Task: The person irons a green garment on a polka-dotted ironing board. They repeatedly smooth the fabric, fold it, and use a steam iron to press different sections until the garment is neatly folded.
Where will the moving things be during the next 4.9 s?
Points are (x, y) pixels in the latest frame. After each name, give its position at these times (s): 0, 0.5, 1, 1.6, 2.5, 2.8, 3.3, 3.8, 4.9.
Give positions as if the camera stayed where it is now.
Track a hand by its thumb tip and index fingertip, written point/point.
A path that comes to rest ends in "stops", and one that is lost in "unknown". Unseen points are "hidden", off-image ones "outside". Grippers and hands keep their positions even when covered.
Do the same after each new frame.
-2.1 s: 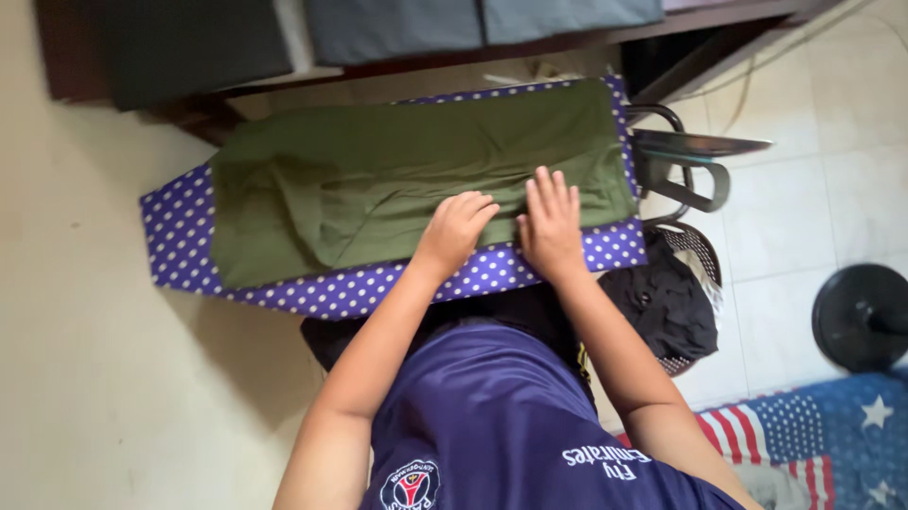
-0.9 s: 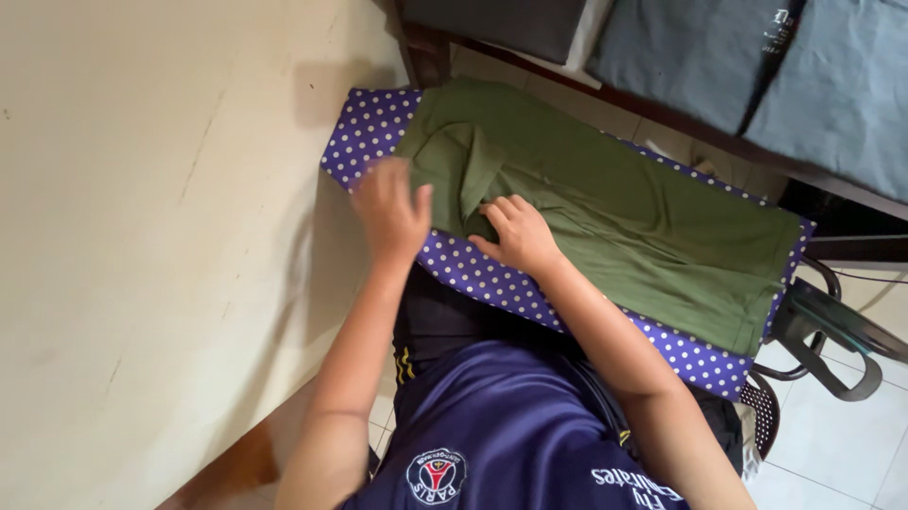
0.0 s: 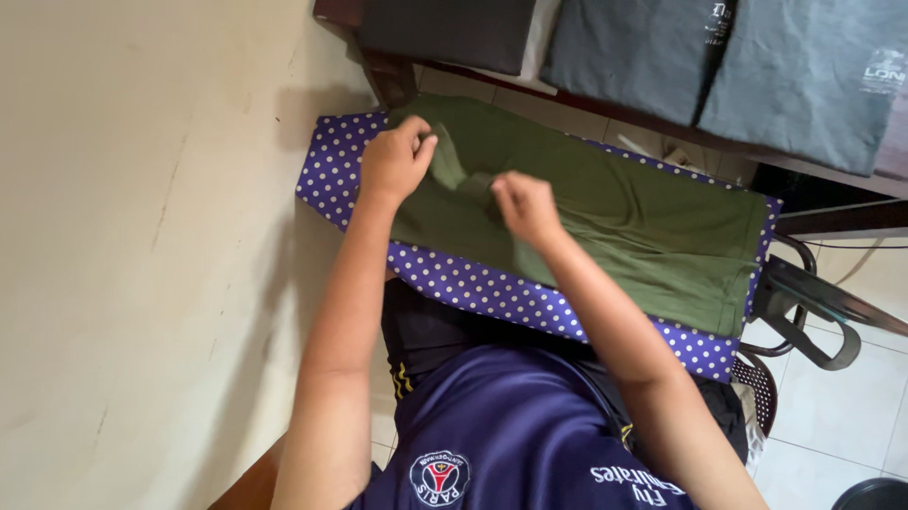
olive green garment: (565, 213) (560, 211) (561, 213) (561, 213) (548, 216) (542, 211) (561, 213) stops
left hand: (431, 141)/(425, 137) (484, 189)/(473, 159) (473, 185)/(452, 147) (459, 197)/(464, 176) (626, 251)/(624, 246) (622, 240)/(617, 237) (539, 222)/(542, 219) (537, 218)/(532, 216) (595, 288)/(620, 261)
right hand: (498, 183)/(500, 184) (511, 163)/(512, 155) (489, 220)/(495, 177) (502, 232)/(507, 197) (672, 290)/(708, 277) (665, 294)/(714, 282) (612, 286)/(624, 263) (565, 283)/(572, 255) (601, 289)/(625, 255)

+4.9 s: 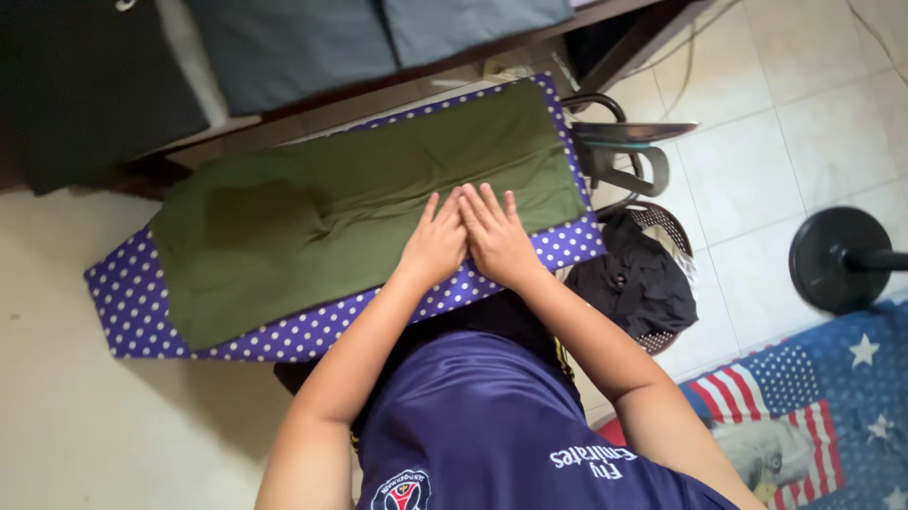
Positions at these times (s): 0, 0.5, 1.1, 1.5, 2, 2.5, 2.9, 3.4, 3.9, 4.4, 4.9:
blue-grey steam iron: (621, 150) (621, 150) (648, 107) (469, 137) (246, 233) (290, 240) (252, 226) (245, 241) (247, 239) (267, 222) (290, 214)
left hand: (466, 239)/(469, 203) (514, 266)/(522, 216) (552, 272)/(574, 234) (474, 251)/(457, 202) (229, 279)/(179, 282) (219, 267)/(179, 258) stops
right hand: (469, 237)/(464, 197) (609, 210)/(626, 197) (667, 114)/(649, 131) (478, 138)/(496, 143) (253, 250)/(264, 224) (270, 232)/(283, 215) (229, 204)/(255, 186) (216, 223)/(236, 209) (218, 228)/(238, 213) (257, 221)/(271, 205) (280, 212)/(296, 194)

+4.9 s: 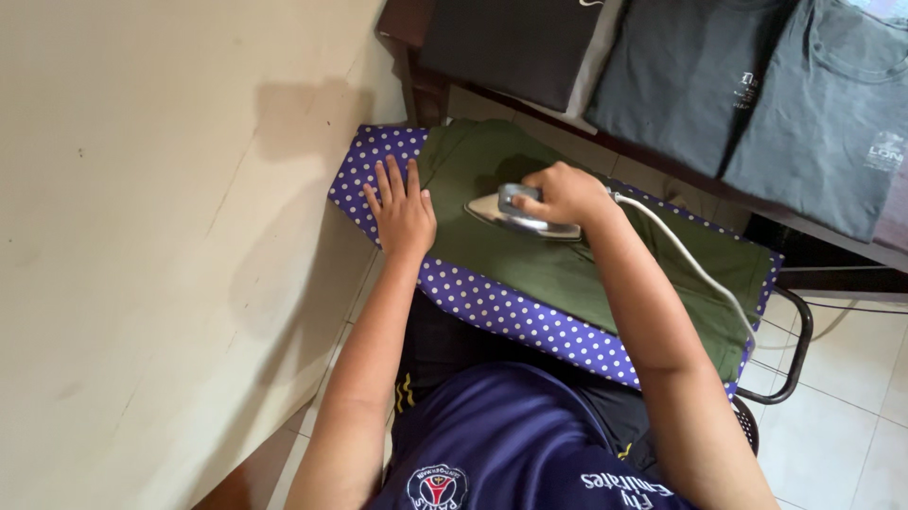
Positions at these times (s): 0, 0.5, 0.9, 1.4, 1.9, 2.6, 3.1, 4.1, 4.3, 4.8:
blue-grey steam iron: (531, 211) (530, 176) (516, 180) (507, 165) (515, 166) (542, 176) (497, 193) (467, 225) (460, 236) (460, 244)
left hand: (425, 192)/(410, 161) (426, 193)/(411, 162) (427, 192)/(412, 162) (428, 193)/(412, 162) (426, 194)/(411, 163) (427, 194)/(412, 163) (427, 194)/(411, 163) (397, 217)/(388, 191) (394, 217)/(388, 191) (394, 217)/(394, 200)
right hand: (518, 202)/(530, 197) (522, 135)/(538, 152) (502, 154)/(511, 157) (495, 126)/(513, 141) (495, 126)/(516, 137) (533, 128)/(551, 146) (482, 183)/(494, 178) (451, 201)/(470, 204) (439, 218)/(456, 217) (437, 230)/(454, 228)

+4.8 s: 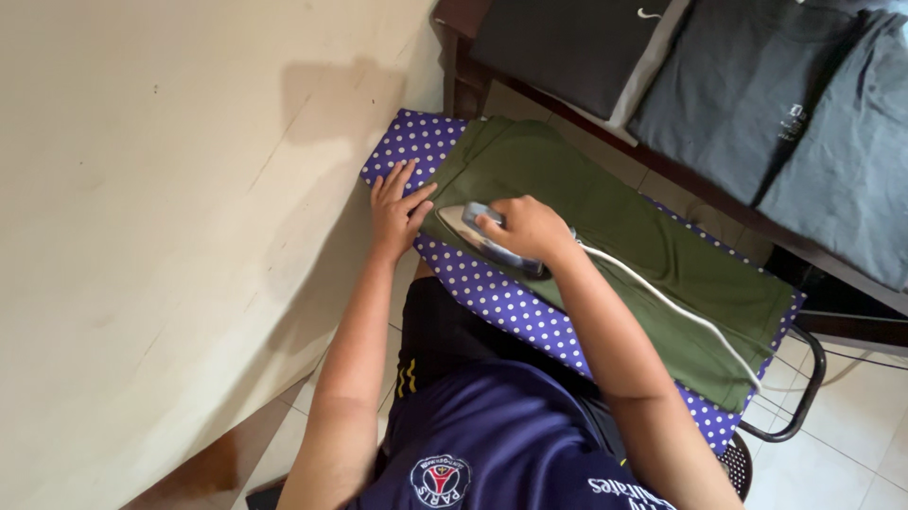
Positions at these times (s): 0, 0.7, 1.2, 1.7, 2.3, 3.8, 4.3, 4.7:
blue-grey steam iron: (499, 238) (485, 228) (470, 236) (501, 250) (522, 261) (622, 311) (622, 302) (610, 301)
left hand: (433, 203)/(434, 186) (430, 212)/(432, 184) (404, 199)/(420, 175) (426, 212)/(414, 166) (442, 207)/(453, 175) (526, 263)/(528, 200) (553, 255)/(561, 243) (548, 251)/(561, 240)
right hand: (480, 221)/(495, 222) (471, 201)/(489, 208) (445, 214)/(461, 216) (479, 234)/(493, 235) (502, 250)/(518, 252) (606, 305)/(615, 305) (617, 286)/(627, 300) (599, 288)/(614, 303)

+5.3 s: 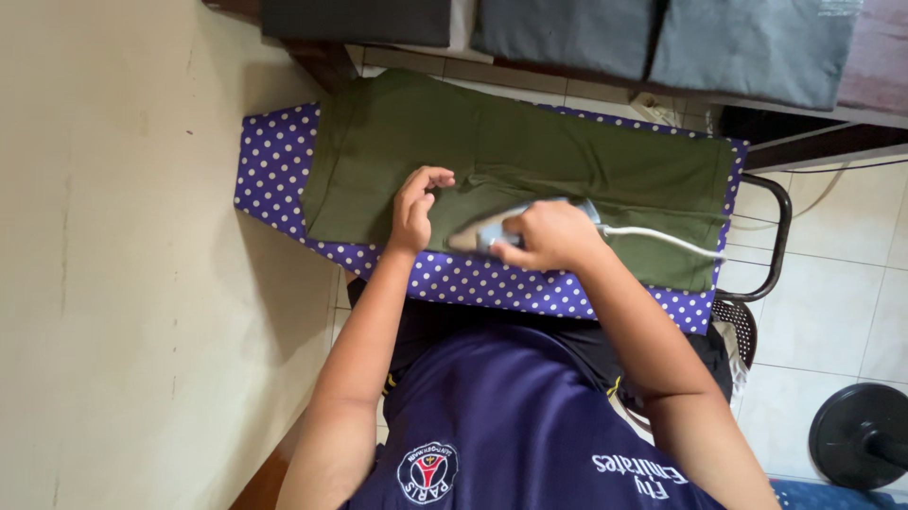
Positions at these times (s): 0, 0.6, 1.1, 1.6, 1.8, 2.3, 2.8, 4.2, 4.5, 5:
blue-grey steam iron: (522, 231) (506, 240) (590, 260) (556, 252) (576, 234) (576, 228) (553, 228) (640, 251) (620, 251) (589, 249)
left hand: (430, 198)/(447, 179) (434, 190)/(449, 173) (451, 213)/(457, 175) (474, 218)/(480, 195) (487, 223)/(495, 203) (488, 223)/(489, 196) (454, 216)/(456, 186) (539, 235)/(542, 216) (534, 227)/(540, 215) (526, 224)/(537, 207)
right hand: (498, 252)/(519, 242) (474, 262)/(501, 252) (574, 268)/(588, 260) (533, 270)/(557, 263) (558, 231)/(582, 241) (564, 218)/(587, 230) (535, 218)/(555, 222) (623, 259)/(643, 259) (599, 265)/(618, 259) (567, 264)/(586, 255)

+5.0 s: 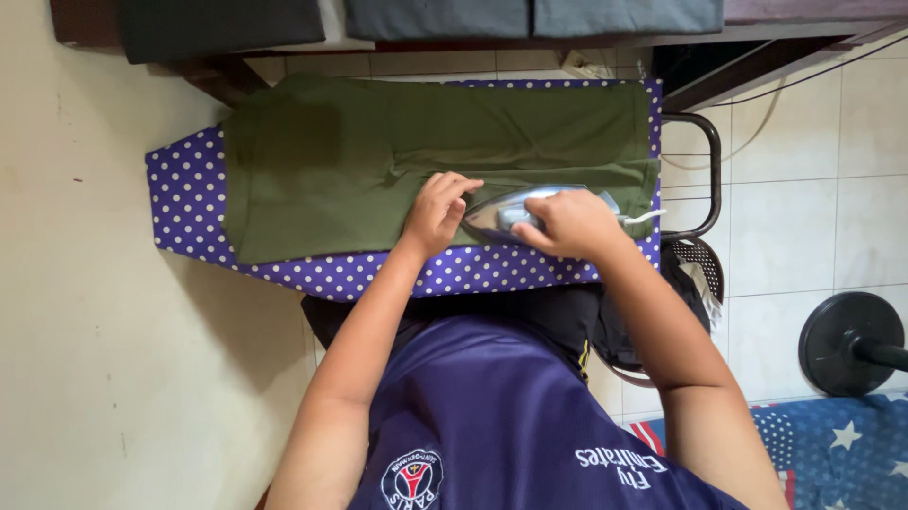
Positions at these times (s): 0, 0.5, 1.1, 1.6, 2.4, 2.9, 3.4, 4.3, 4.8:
blue-grey steam iron: (536, 217) (534, 228) (613, 212) (582, 211) (546, 218) (622, 196) (588, 200) (601, 190) (592, 211)
left hand: (463, 203)/(478, 184) (470, 205)/(479, 183) (493, 227)/(494, 189) (491, 235)/(491, 189) (484, 207)/(488, 178) (486, 224)/(490, 181) (497, 206)/(490, 172) (502, 199)/(490, 167) (494, 197)/(487, 165)
right hand: (516, 237)/(536, 224) (512, 252)/(531, 240) (607, 216)/(630, 216) (565, 218)/(584, 213) (518, 227)/(543, 223) (622, 188)/(640, 198) (571, 205)/(595, 212) (592, 173)/(601, 182) (580, 206)/(599, 218)

